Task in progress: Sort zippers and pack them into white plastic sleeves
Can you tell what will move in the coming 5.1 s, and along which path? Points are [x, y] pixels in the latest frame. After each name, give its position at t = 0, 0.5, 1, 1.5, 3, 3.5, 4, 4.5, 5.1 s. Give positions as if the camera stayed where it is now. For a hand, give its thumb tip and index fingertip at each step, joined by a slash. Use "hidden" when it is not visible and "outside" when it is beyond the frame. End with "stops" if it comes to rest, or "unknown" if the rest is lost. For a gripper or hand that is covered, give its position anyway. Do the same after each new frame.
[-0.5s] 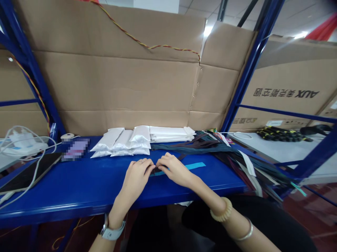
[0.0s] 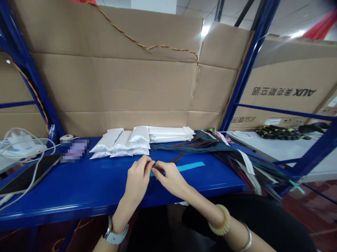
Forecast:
brown zipper: [182, 155] [181, 156] [151, 150] [164, 159] [176, 156] [174, 169] [189, 168] stops
dark teal zipper: hidden hidden hidden hidden [191, 145] [202, 149] [200, 151] [200, 151] [192, 157]
left hand: [152, 162]/[152, 165] [147, 160]/[147, 164] [102, 152]/[101, 155] [119, 153]/[118, 150] [128, 166]/[126, 172] [136, 169]/[133, 175] [145, 164]/[145, 168] [154, 163]/[155, 157] [156, 164]/[159, 166]
right hand: [154, 168]/[155, 174] [162, 166]/[166, 172] [199, 145]/[205, 151] [188, 147]/[195, 156] unknown

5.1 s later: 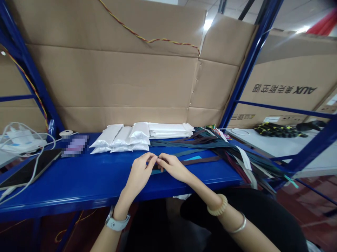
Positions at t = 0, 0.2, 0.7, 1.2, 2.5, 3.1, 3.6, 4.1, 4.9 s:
dark teal zipper: [192, 151] [191, 152] [190, 152] [189, 154] [146, 157] [125, 160] [122, 160] stops
left hand: [157, 158]/[159, 161] [158, 159]/[158, 164] [155, 160]/[157, 162] [155, 160]/[156, 165] [130, 151]/[130, 150] [162, 163]/[164, 164] [161, 162]/[163, 161] [162, 162]/[163, 161] [161, 163]/[162, 164]
right hand: [158, 160]/[160, 166] [157, 162]/[160, 168] [160, 163]/[161, 169] [162, 164]/[166, 170] [183, 150]/[189, 158] [168, 149]/[169, 162] unknown

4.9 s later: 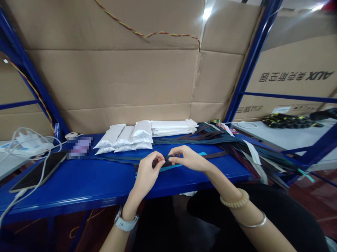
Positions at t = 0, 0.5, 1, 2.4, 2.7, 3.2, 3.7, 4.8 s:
dark teal zipper: [125, 160] [128, 158] [128, 159] [125, 160] [170, 144] [179, 160] stops
dark teal zipper: hidden hidden hidden hidden hidden [196, 141] [196, 142] [193, 150]
left hand: [164, 161]/[165, 163] [163, 159]/[165, 160] [162, 159]/[163, 159] [148, 155]/[150, 156] [123, 151]/[123, 150] [134, 161]/[135, 165] [137, 162]/[138, 164] [154, 155]/[151, 162]

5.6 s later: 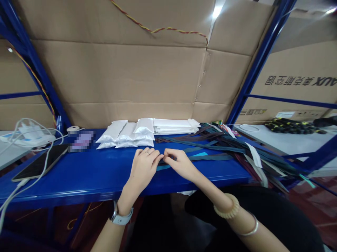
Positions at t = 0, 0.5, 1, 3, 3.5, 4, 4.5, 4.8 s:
dark teal zipper: [195, 148] [177, 143] [163, 139] [183, 141] [186, 161] stops
dark teal zipper: hidden hidden hidden hidden [203, 147] [208, 150] [211, 151] [211, 152]
left hand: [160, 155]/[158, 160] [138, 147]/[137, 151] [113, 144]/[112, 149] [132, 151]/[131, 155] [142, 164]/[137, 169] [143, 163]/[142, 165] [148, 162]/[147, 165] [149, 162]/[148, 165]
right hand: [165, 157]/[170, 162] [184, 144]/[186, 149] [216, 132]/[219, 137] [238, 126]/[251, 125] unknown

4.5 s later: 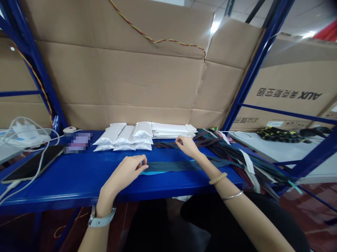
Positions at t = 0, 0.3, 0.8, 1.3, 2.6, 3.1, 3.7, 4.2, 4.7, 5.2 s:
dark teal zipper: [208, 156] [208, 157] [163, 154] [172, 148] [203, 162] [176, 146] [159, 159] [131, 161] [129, 161] [123, 164]
left hand: [147, 166]/[146, 169] [148, 166]/[147, 169] [152, 160]/[151, 153] [153, 154]/[153, 156] [160, 158]/[158, 164] [134, 147]/[133, 153] [115, 145]/[108, 143] [166, 166]/[167, 167] [162, 163]/[163, 165] [148, 156]/[147, 161]
right hand: [177, 143]/[176, 143] [176, 147]/[175, 148] [176, 143]/[175, 146] [174, 148]/[174, 150] [163, 161]/[168, 167] [182, 147]/[186, 154] [198, 142]/[205, 148] [167, 164]/[173, 172] [164, 159]/[166, 162] [166, 160]/[176, 169]

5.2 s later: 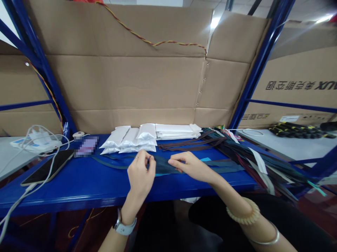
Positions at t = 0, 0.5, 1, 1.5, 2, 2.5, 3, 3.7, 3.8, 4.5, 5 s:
dark teal zipper: [126, 166] [176, 147] [188, 165] [204, 166] stops
brown zipper: [196, 148] [196, 148] [196, 148] [201, 148] [207, 156] [203, 157] [200, 156] [200, 155] [200, 155] [160, 147] [173, 155]
left hand: [151, 158]/[150, 163] [124, 150]/[122, 154] [141, 163]/[140, 167] [144, 160]/[143, 162] [153, 154]/[154, 162] [157, 157]/[156, 165] [159, 160]/[159, 167] [162, 162]/[162, 167] [162, 161]/[162, 166] [107, 151]/[108, 157] [121, 150]/[117, 148]
right hand: [169, 161]/[180, 170] [227, 140]/[234, 144] [200, 143]/[201, 142] [179, 149]/[177, 151] [169, 158]/[167, 160] [162, 164]/[162, 170] [164, 165]/[168, 171] [166, 163]/[172, 172] [166, 163]/[172, 171] [193, 145]/[199, 151] [186, 155]/[189, 163]

